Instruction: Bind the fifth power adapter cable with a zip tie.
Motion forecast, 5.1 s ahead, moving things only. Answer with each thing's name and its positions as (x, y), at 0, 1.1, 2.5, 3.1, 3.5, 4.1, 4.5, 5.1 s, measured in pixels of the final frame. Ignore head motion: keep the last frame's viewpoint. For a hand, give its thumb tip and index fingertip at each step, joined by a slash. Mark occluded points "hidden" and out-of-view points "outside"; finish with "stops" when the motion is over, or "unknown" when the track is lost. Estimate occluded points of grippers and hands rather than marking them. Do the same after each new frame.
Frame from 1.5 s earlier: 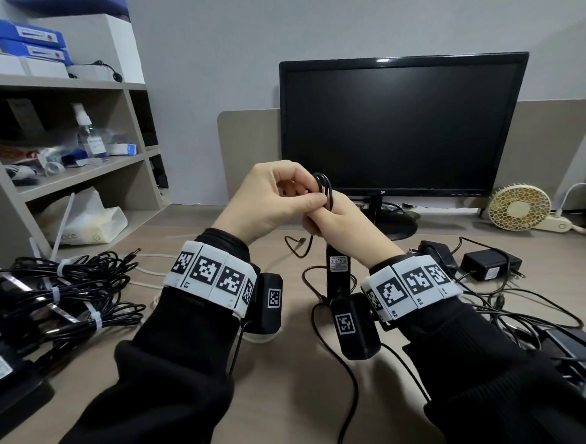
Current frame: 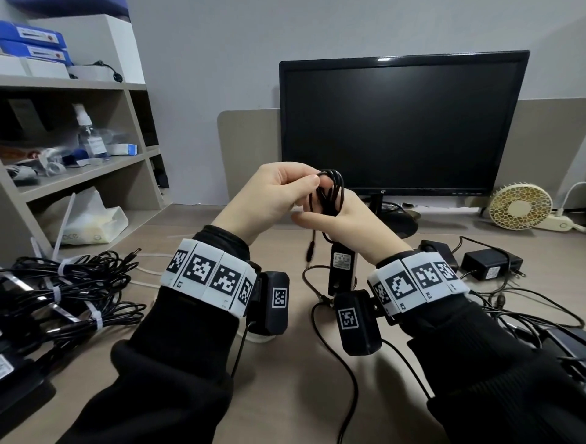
black power adapter with cable: (342, 265) (330, 269) (311, 278) (335, 259) (338, 271) (323, 275) (323, 272) (320, 271)
white zip tie: (260, 340) (260, 340) (315, 182) (354, 170) (333, 180) (316, 169) (327, 166) (321, 176)
left hand: (313, 178)/(330, 187) (299, 216)/(290, 220) (285, 175)/(267, 184) (315, 166)/(328, 162) (332, 189)/(337, 186) (313, 182)/(314, 166) (303, 183)/(289, 178) (300, 182)/(294, 179)
right hand: (294, 218)/(305, 216) (299, 194)/(308, 212) (298, 191)/(313, 205) (318, 179)/(314, 192) (317, 204)/(313, 209) (331, 174)/(327, 186) (342, 172)/(331, 181) (340, 180)/(350, 192)

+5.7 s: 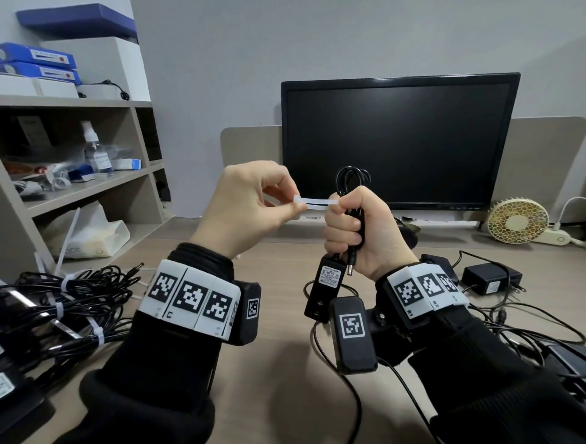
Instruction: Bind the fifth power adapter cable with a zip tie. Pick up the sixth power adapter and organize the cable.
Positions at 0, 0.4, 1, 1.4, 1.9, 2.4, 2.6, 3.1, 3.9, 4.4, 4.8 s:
black power adapter with cable: (325, 287) (329, 286) (329, 281) (321, 293) (339, 279) (347, 277) (342, 278) (338, 269) (68, 248) (32, 296) (24, 293)
white zip tie: (320, 202) (314, 207) (321, 202) (356, 200) (345, 202) (343, 205) (337, 198) (296, 194) (72, 187) (7, 279) (39, 249)
left hand: (303, 203)/(294, 205) (307, 211)/(296, 214) (312, 200)/(316, 200) (327, 201)/(330, 205) (299, 206)/(300, 212) (325, 201)/(325, 225) (335, 193)/(307, 221) (313, 188)/(289, 188) outside outside outside
right hand: (338, 202)/(347, 210) (318, 206)/(331, 214) (326, 196)/(348, 206) (322, 187)/(322, 210) (332, 198)/(354, 207) (322, 209)/(331, 218) (319, 195)/(333, 211) (311, 173)/(321, 198) (81, 204)/(72, 214) (31, 259)/(42, 270) (46, 277)/(61, 284)

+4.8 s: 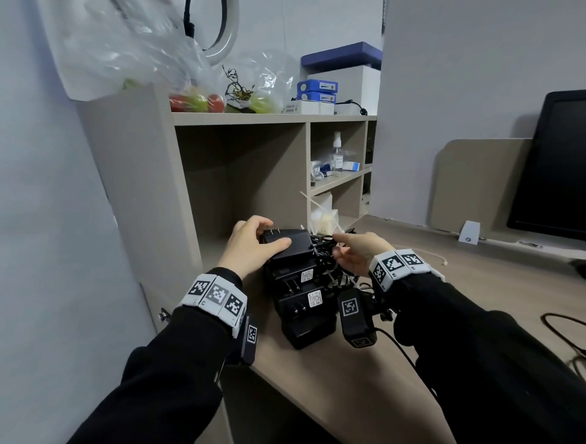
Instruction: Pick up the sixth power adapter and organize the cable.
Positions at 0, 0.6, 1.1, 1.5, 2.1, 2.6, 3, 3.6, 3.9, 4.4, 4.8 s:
black power adapter with cable: (288, 245) (290, 246) (276, 242) (276, 242) hidden hidden hidden hidden hidden hidden hidden
white zip tie: (330, 218) (470, 223) stops
left hand: (287, 239)/(275, 226) (290, 242)/(273, 226) (379, 211)/(373, 214) outside outside outside outside outside outside outside (578, 259)/(566, 267)
right hand: (331, 238)/(336, 245) (331, 245)/(337, 253) (402, 242)/(409, 250) outside outside outside outside outside outside outside outside

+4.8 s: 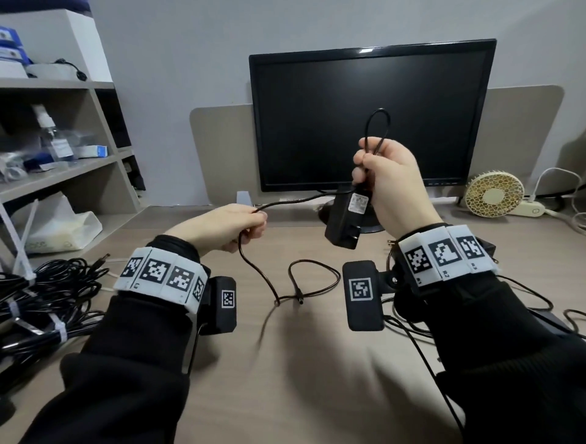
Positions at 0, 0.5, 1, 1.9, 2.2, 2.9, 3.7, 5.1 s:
black power adapter with cable: (347, 216) (336, 257) (322, 263) (326, 240) (340, 239) (329, 260) (354, 232) (323, 270)
left hand: (271, 218)/(258, 231) (259, 169)/(268, 185) (271, 169)/(280, 175) (328, 201)/(311, 197) (335, 232)/(320, 217) (269, 146)/(263, 171) (328, 211)/(317, 237) (285, 168)/(282, 177)
right hand: (360, 164)/(353, 147) (289, 189)/(293, 203) (273, 202)/(274, 216) (328, 155)/(325, 172) (350, 148)/(344, 161) (272, 192)/(281, 208) (373, 133)/(364, 156) (269, 204)/(290, 227)

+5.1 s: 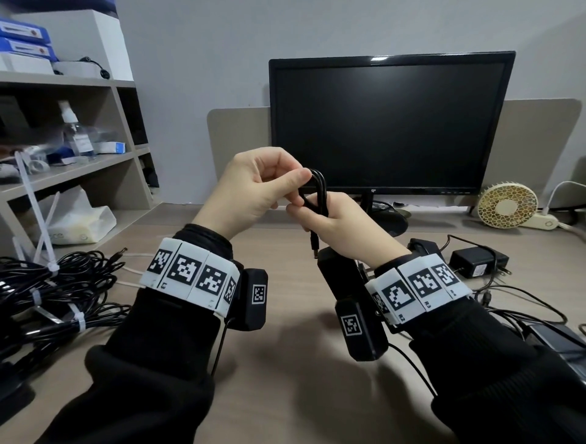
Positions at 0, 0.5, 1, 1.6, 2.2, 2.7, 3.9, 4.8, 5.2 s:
black power adapter with cable: (340, 273) (338, 264) (353, 257) (337, 266) (327, 276) (342, 271) (357, 268) (344, 263) (335, 262)
white zip tie: hidden hidden hidden (299, 198) (297, 118) (375, 187) (334, 182) (324, 167) (324, 174)
left hand: (307, 171)/(303, 180) (252, 223)/(250, 227) (231, 242)/(231, 246) (261, 167)/(261, 165) (252, 176)/(258, 177) (305, 189)/(308, 186) (317, 193)/(334, 200) (303, 190)/(303, 183) (309, 187)/(311, 175)
right hand: (288, 206)/(309, 229) (314, 179)/(324, 212) (340, 163)/(348, 197) (303, 179)/(310, 213) (290, 193)/(299, 174) (315, 183)/(314, 200) (332, 185)/(329, 198) (342, 160)/(343, 184) (337, 168)/(348, 178)

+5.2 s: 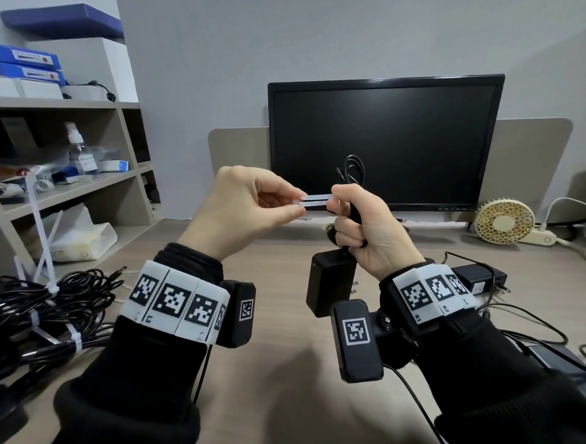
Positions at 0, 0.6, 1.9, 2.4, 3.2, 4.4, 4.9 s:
white zip tie: (319, 198) (316, 198) (316, 204) (330, 203) (333, 203) (341, 198) (343, 198)
left hand: (304, 209)/(306, 197) (296, 209)/(290, 204) (295, 209)/(295, 206) (293, 212)/(290, 211) (294, 210)/(293, 210) (301, 208)/(302, 203) (305, 209)/(305, 204)
right hand: (332, 189)/(343, 200) (330, 190)/(341, 196) (321, 197)/(332, 200) (310, 202)/(325, 200) (312, 203)/(326, 203) (316, 198)/(339, 198) (315, 199)/(339, 199)

